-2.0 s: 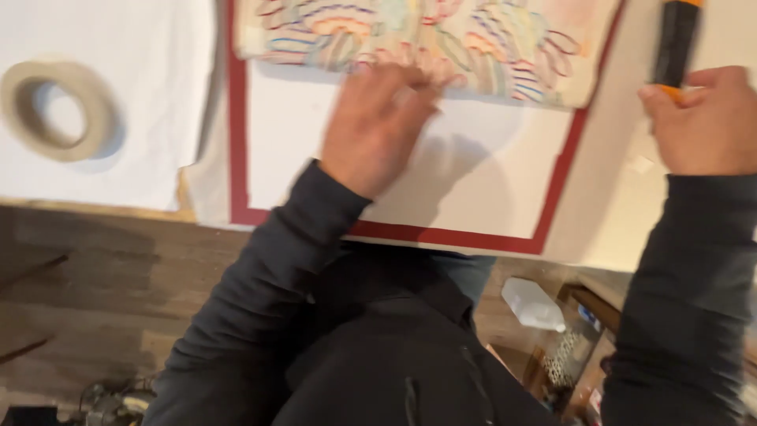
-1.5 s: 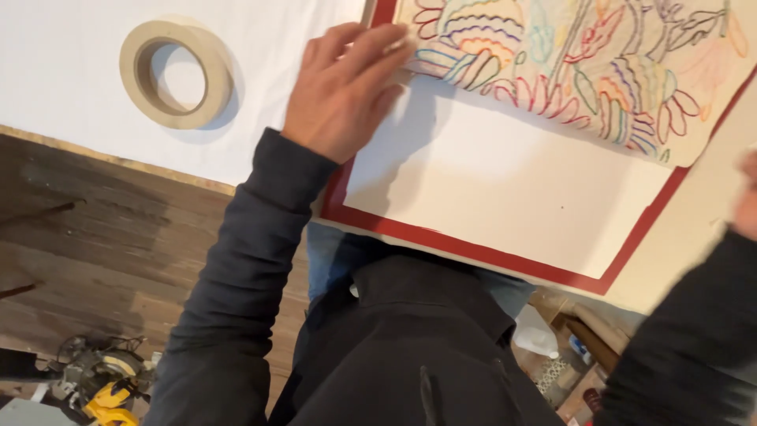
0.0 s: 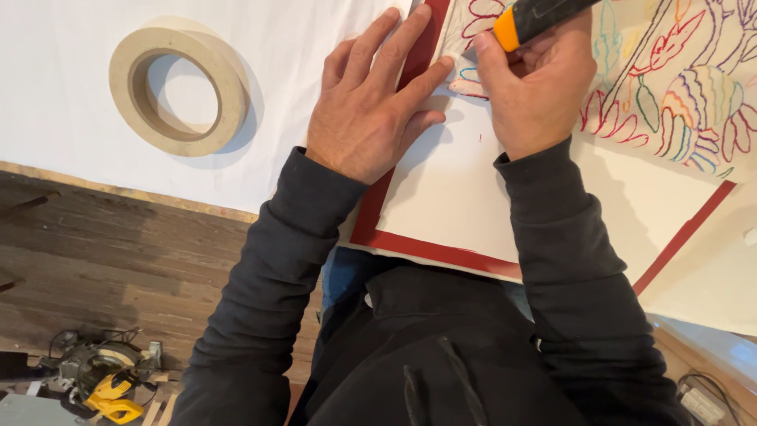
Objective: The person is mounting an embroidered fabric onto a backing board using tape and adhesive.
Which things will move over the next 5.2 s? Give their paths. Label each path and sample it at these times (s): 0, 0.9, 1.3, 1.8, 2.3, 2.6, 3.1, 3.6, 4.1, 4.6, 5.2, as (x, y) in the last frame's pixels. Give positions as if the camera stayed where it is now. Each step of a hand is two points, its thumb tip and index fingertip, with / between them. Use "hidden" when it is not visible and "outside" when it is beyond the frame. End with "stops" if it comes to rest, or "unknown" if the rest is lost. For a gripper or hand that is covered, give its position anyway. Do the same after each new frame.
black and orange utility knife: (542, 13) (538, 17) (536, 19) (539, 19) (540, 21) (537, 22) (533, 27) (535, 27) (531, 25) (516, 26) (518, 27)
small square of tape backing: (454, 60) (454, 60) (454, 60) (454, 60) (454, 60) (454, 60) (454, 60) (460, 34) (467, 47) hidden hidden
left hand: (430, 118)/(441, 64) (433, 119)/(442, 65) (434, 118)/(442, 66) (433, 118)/(444, 64) (433, 120)/(444, 65) (435, 120)/(444, 65) (437, 119)/(446, 64) (439, 61)/(447, 47) (438, 68)/(443, 58) (437, 64)/(442, 51) (446, 61)/(443, 54)
right hand: (486, 35)/(529, 0) (479, 40)/(522, 7) (478, 40)/(524, 6) (483, 42)/(526, 9) (484, 40)/(528, 10) (481, 39)/(522, 12) (475, 48)/(514, 20) (475, 49)/(515, 22) (478, 45)/(522, 13) (478, 43)/(511, 27) (481, 44)/(515, 21)

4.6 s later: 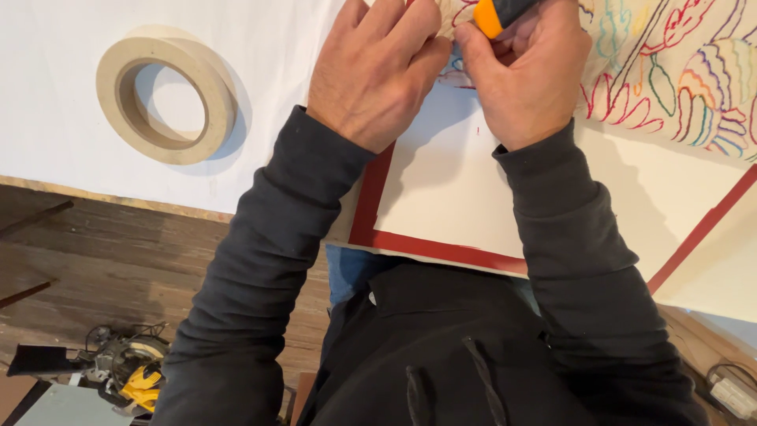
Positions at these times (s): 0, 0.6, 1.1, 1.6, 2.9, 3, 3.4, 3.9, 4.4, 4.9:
black and orange utility knife: (513, 6) (518, 6) (519, 6) (520, 8) outside outside outside stops
left hand: (423, 54)/(428, 40) (433, 51)/(428, 43) (439, 44)/(436, 38) (398, 105)/(401, 100) (290, 123)/(275, 167) (281, 120)/(270, 160) (267, 99)/(256, 153) (249, 96)/(247, 145) (252, 92)/(247, 140) (252, 98)/(250, 143)
right hand: (468, 29)/(503, 8) (471, 29)/(507, 2) (472, 27)/(512, 2) (475, 28)/(513, 4) (681, 271)/(701, 262) (696, 276)/(712, 269) outside outside outside outside

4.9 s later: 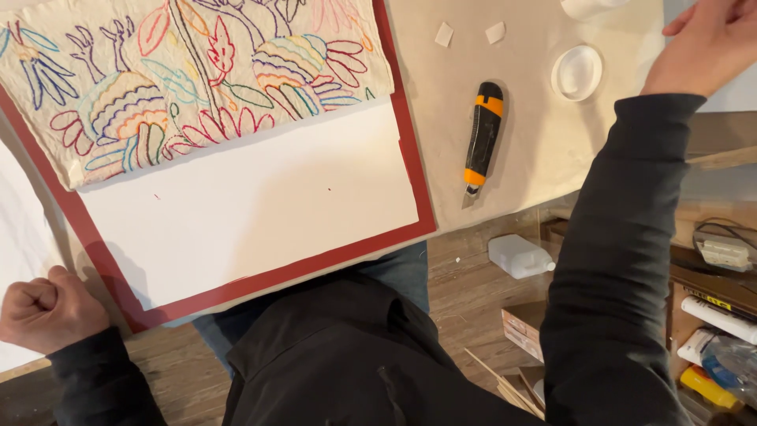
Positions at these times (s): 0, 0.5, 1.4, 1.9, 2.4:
right hand: outside/(703, 18) (730, 4)/(715, 19) (565, 97)/(568, 106) (435, 135)/(447, 137) (430, 136)/(442, 135)

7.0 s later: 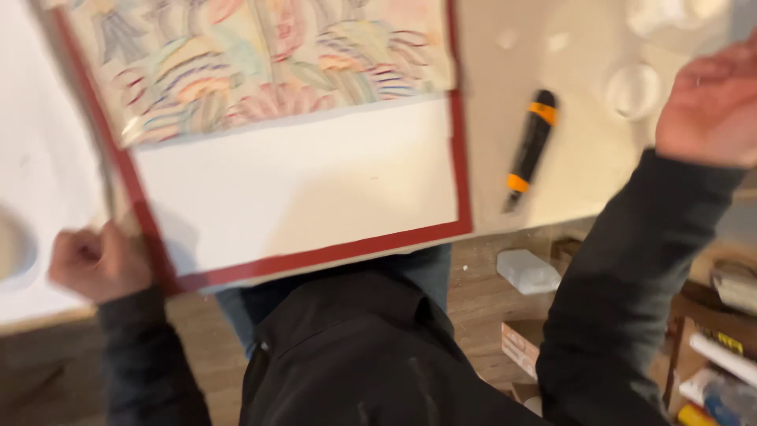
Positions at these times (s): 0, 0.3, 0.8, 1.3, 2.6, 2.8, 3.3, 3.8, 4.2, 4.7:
colorful embroidered fabric: (270, 57) (270, 57) (270, 57) (276, 73) (300, 71) (311, 67) (331, 59) stops
thin wooden skewer: hidden hidden (276, 187) (270, 182) (265, 182) (266, 182) (257, 191) (237, 200) (228, 204) (228, 206)
left hand: (107, 236)/(108, 262) (157, 206)/(152, 233) (138, 185)/(128, 198) (161, 128)/(166, 129) (167, 123)/(181, 130) (175, 123)/(187, 126) (190, 123)/(194, 122) (193, 123)/(196, 120) (195, 121)/(197, 121) (185, 118)/(190, 123)

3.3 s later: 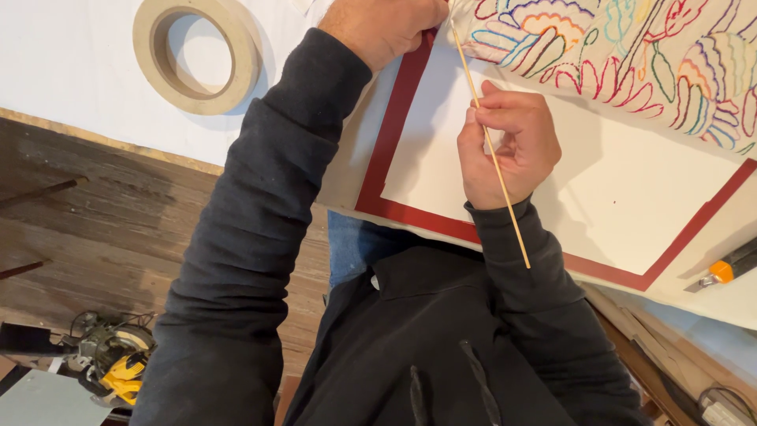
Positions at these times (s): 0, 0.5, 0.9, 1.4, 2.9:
colorful embroidered fabric: (627, 47) (624, 45) (625, 46) (625, 46) (589, 53)
thin wooden skewer: (490, 142) (472, 141) (457, 139) (452, 139) hidden
left hand: (422, 22)/(426, 23) (424, 23)/(429, 21) (430, 22)/(429, 23) (434, 14)/(428, 23) (380, 1)/outside
right hand: (470, 113)/(485, 111) (460, 113)/(467, 115) (445, 115)/(457, 118) (446, 119)/(449, 125) outside

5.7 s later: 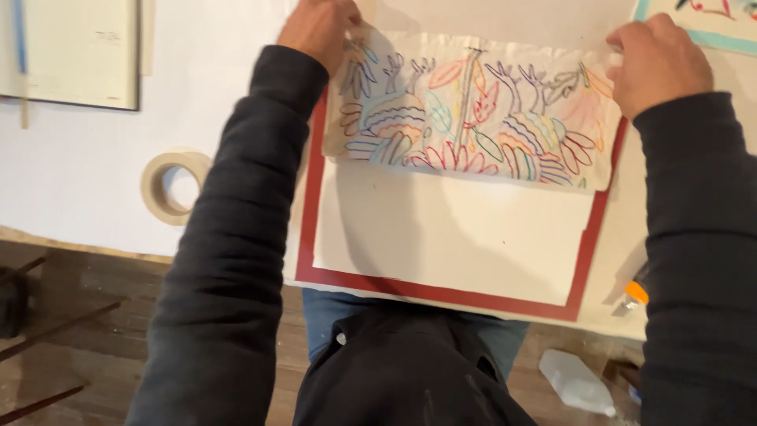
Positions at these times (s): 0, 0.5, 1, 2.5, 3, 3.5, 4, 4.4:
colorful embroidered fabric: (467, 109) (460, 108) (450, 108) (437, 197) (436, 181) (445, 187) (436, 188) (431, 190)
left hand: (346, 29)/(353, 18) (330, 18)/(330, 20) (290, 44)/(288, 47) (296, 304)/(294, 295) (299, 297)/(293, 287) (315, 260)/(311, 251) (317, 252)/(311, 245) (320, 251)/(316, 244)
right hand: (613, 69)/(618, 44) (637, 66)/(644, 63) unknown

